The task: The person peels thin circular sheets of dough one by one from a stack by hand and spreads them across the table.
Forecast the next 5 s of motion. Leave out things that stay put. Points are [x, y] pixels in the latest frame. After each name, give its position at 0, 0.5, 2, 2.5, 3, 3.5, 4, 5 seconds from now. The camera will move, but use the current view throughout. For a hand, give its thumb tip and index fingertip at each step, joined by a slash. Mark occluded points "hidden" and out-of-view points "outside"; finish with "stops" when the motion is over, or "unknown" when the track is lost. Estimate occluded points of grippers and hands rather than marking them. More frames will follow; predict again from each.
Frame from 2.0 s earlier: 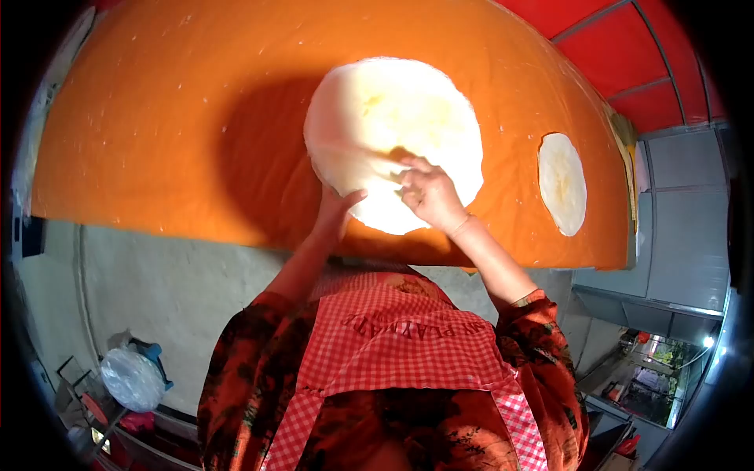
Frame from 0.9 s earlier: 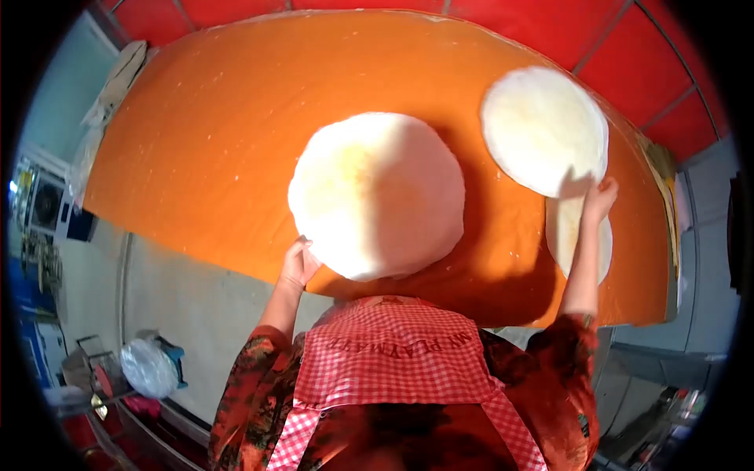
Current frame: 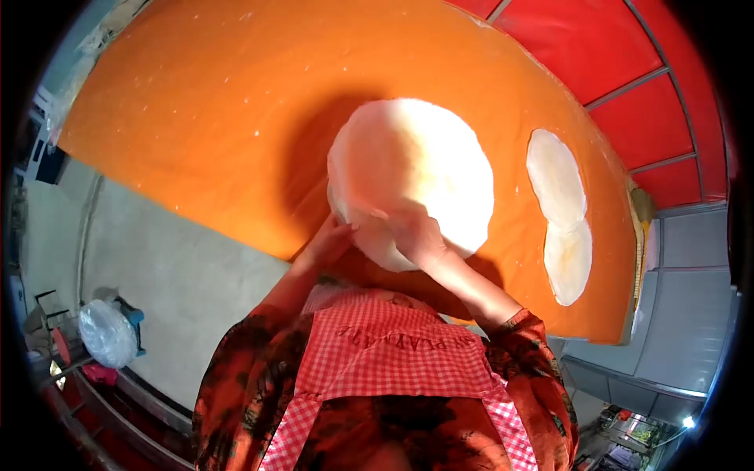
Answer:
stack of round dough sheets: [410, 183] [416, 183] [408, 171] [303, 157] [178, 146] [162, 138] [160, 136] [169, 120]
thin round dough sheet: hidden [463, 82] [484, 78] stops
thin round dough sheet: hidden hidden hidden hidden [336, 137] [360, 159] stops
thin round dough sheet: hidden hidden hidden hidden hidden hidden [251, 149] [364, 23]
left hand: [355, 224]/[360, 201] [336, 215]/[354, 200] [364, 213]/[368, 191] [237, 162]/[248, 152] [135, 159]/[151, 157] [135, 164]/[151, 151] [128, 167]/[148, 155] [138, 129]/[147, 124]
right hand: [396, 222]/[388, 213] [526, 46]/[535, 39] [382, 221]/[382, 198] [248, 168]/[250, 155] [337, 94]/[346, 98] [133, 185]/[145, 157] [147, 170]/[155, 156] [178, 131]/[191, 106]

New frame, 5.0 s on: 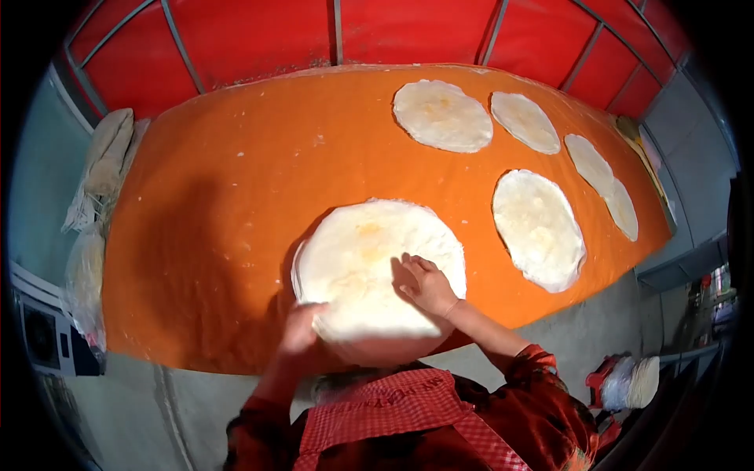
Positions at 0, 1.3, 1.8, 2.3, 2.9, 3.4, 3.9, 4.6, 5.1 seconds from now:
stack of round dough sheets: [378, 280] [214, 291] [228, 283] [223, 289] [214, 291] [208, 289] [210, 285] [228, 287] [216, 289]
thin round dough sheet: hidden [242, 270] [251, 264] [430, 189] [425, 207] stops
thin round dough sheet: hidden hidden hidden hidden hidden hidden [278, 266] [315, 140] [312, 156]
left hand: [325, 307]/[327, 297] [196, 331]/[201, 311] [199, 321]/[207, 309] [205, 336]/[209, 315] [197, 328]/[204, 313] [186, 313]/[201, 304] [198, 316]/[201, 302] [201, 322]/[209, 313] [191, 323]/[206, 312]
right hand: [403, 286]/[406, 256] [211, 315]/[210, 302] [210, 314]/[209, 295] [471, 223]/[489, 213] [222, 343]/[222, 317] [197, 322]/[196, 285] [203, 315]/[203, 297] [256, 84]/[257, 71] [213, 318]/[214, 306]

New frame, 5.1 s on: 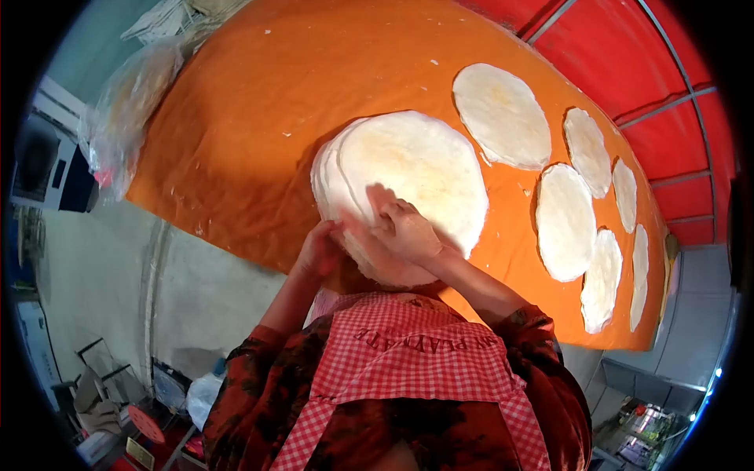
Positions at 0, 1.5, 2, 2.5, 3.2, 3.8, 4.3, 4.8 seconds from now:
stack of round dough sheets: [399, 197] [394, 204] [402, 198] [253, 171] [201, 157] [203, 162] [215, 174] [218, 161]
thin round dough sheet: hidden [406, 194] [409, 193] [289, 150] [432, 184] stops
thin round dough sheet: hidden hidden hidden hidden hidden [230, 151] [246, 131] [342, 49]
left hand: [334, 220]/[352, 213] [347, 215]/[358, 205] [349, 210]/[356, 204] [205, 161]/[219, 155] [160, 182]/[182, 161] [173, 190]/[181, 166] [181, 193]/[183, 178] [178, 194]/[188, 179]
right hand: [381, 230]/[385, 215] [375, 232]/[383, 228] [367, 229]/[377, 220] [285, 150]/[287, 139] [185, 210]/[195, 175] [193, 198]/[198, 195] [253, 96]/[258, 97] [221, 133]/[229, 113]

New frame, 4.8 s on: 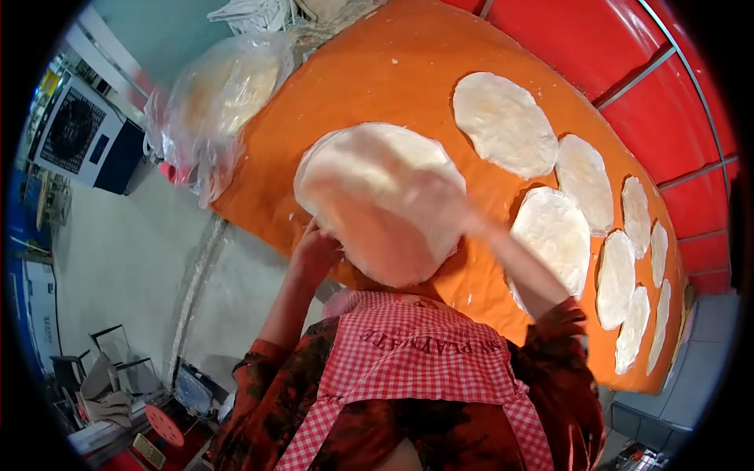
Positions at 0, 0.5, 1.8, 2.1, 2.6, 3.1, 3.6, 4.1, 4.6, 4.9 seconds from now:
stack of round dough sheets: [379, 204] [367, 203] [250, 227] [232, 236] [223, 239] [233, 234] [235, 221] [203, 166] [450, 242] hidden
thin round dough sheet: hidden [391, 192] [480, 184] stops
thin round dough sheet: hidden hidden hidden [292, 204] [290, 205] [296, 197] [396, 42] [431, 84] stops
left hand: [326, 230]/[332, 212] [341, 226]/[341, 199] [237, 248]/[247, 233] [232, 240]/[243, 231] [234, 237]/[246, 229] [243, 243]/[252, 237] [213, 252]/[219, 243] [198, 138]/[208, 114] [497, 309]/[499, 304] [520, 299]/[521, 294]
right hand: [415, 185]/[415, 162] [351, 211]/[359, 199] [291, 262]/[287, 233] [254, 250]/[260, 234] [246, 254]/[252, 235] [245, 229]/[257, 217] [466, 25]/[467, 31] [459, 236]/[462, 223] [490, 377]/[492, 374] [469, 375]/[466, 375]

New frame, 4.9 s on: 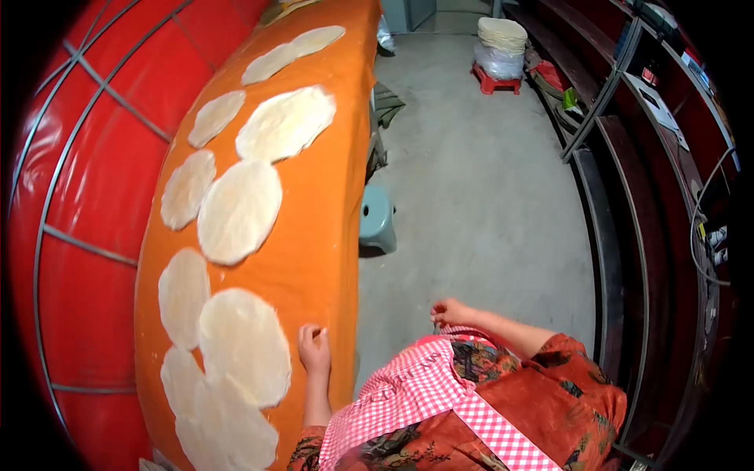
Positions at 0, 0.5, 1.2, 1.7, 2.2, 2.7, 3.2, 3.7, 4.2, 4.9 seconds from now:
thin round dough sheet: [318, 40] [318, 40] [318, 40] [318, 40] [312, 32] outside [316, 28] [312, 30] [310, 27] [325, 38]
left hand: [323, 335]/[318, 336] [287, 317]/[283, 320] [344, 137]/[344, 140] [334, 59]/[335, 60] [332, 64]/[331, 65] [332, 57]/[331, 58] [321, 50]/[318, 53] [316, 46]/[315, 51] [312, 43]/[313, 46] [311, 61]/[309, 61]
right hand: [429, 318]/[431, 317] [395, 211]/[394, 214] [392, 85]/[391, 88] [340, 37]/[340, 40] [325, 43]/[323, 47] outside [332, 42]/[321, 43] [330, 42]/[323, 41] [323, 35]/[317, 36] [340, 26]/[338, 25]

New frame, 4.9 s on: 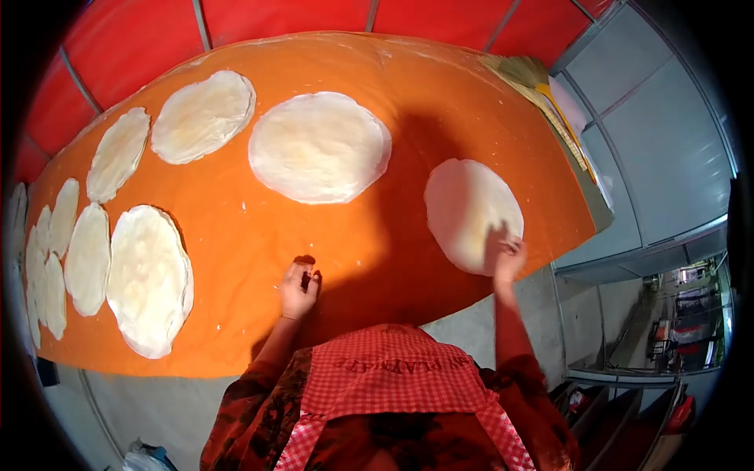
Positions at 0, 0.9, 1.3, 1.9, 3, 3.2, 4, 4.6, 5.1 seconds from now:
thin round dough sheet: [474, 217] [440, 213] [440, 213] [472, 216] [477, 223] stops
thin round dough sheet: [319, 147] [294, 94] [352, 103] [412, 150] stops
thin round dough sheet: [203, 117] [203, 117] [203, 117] [201, 118] [261, 229] [255, 229] [270, 225] [269, 225] [261, 221]
left hand: [312, 275]/[309, 272] [287, 261]/[284, 257] [275, 273]/[272, 268] [180, 160]/[182, 164] [312, 301]/[312, 298] [298, 297]/[281, 285] [306, 302]/[296, 283] [243, 306]/[220, 301] [247, 294]/[243, 298]
right hand: [502, 242]/[506, 236] [296, 91]/[279, 80] [397, 52]/[395, 46] [477, 234]/[478, 236] [318, 227]/[316, 226] [313, 230]/[312, 227] [368, 219]/[369, 223] [405, 184]/[407, 181] [316, 194]/[313, 190]

